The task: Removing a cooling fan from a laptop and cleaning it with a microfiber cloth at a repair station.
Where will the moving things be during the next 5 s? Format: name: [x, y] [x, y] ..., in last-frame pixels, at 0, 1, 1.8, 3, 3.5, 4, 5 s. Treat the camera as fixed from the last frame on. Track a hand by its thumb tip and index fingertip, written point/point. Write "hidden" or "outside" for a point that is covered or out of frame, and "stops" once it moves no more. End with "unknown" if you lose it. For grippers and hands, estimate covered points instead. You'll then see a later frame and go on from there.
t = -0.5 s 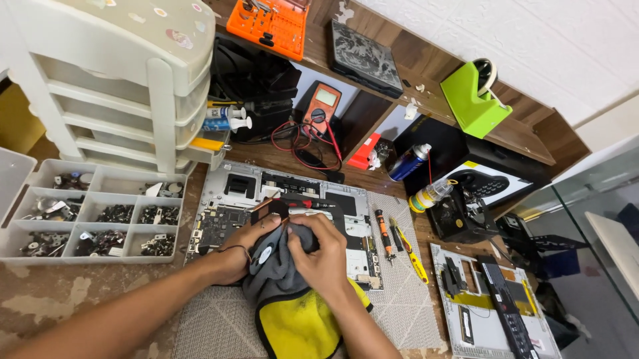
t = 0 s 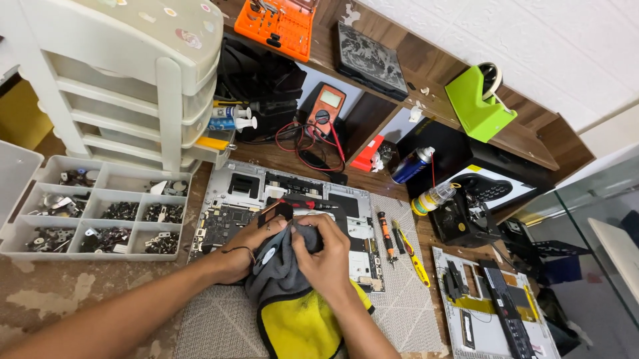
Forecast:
left hand: [283, 218]/[298, 222] [286, 221]/[300, 223] [287, 224]/[300, 224] [284, 221]/[289, 233] [284, 221]/[290, 232] [282, 219]/[290, 228] [286, 220]/[299, 225]

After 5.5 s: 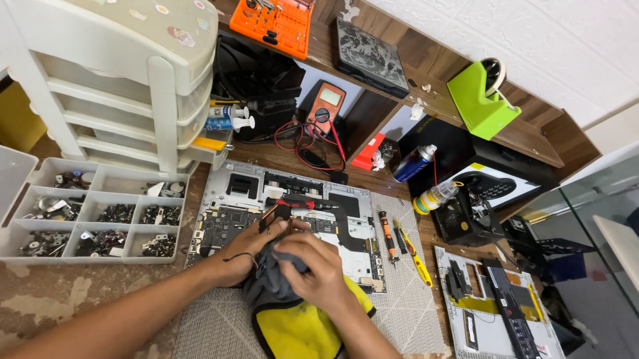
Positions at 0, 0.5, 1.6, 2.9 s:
left hand: [287, 222]/[306, 229] [285, 222]/[306, 228] [284, 220]/[306, 226] [281, 219]/[289, 228]
right hand: [278, 254]/[276, 249] [271, 263]/[269, 260] [276, 270]/[271, 266] [288, 252]/[284, 245]

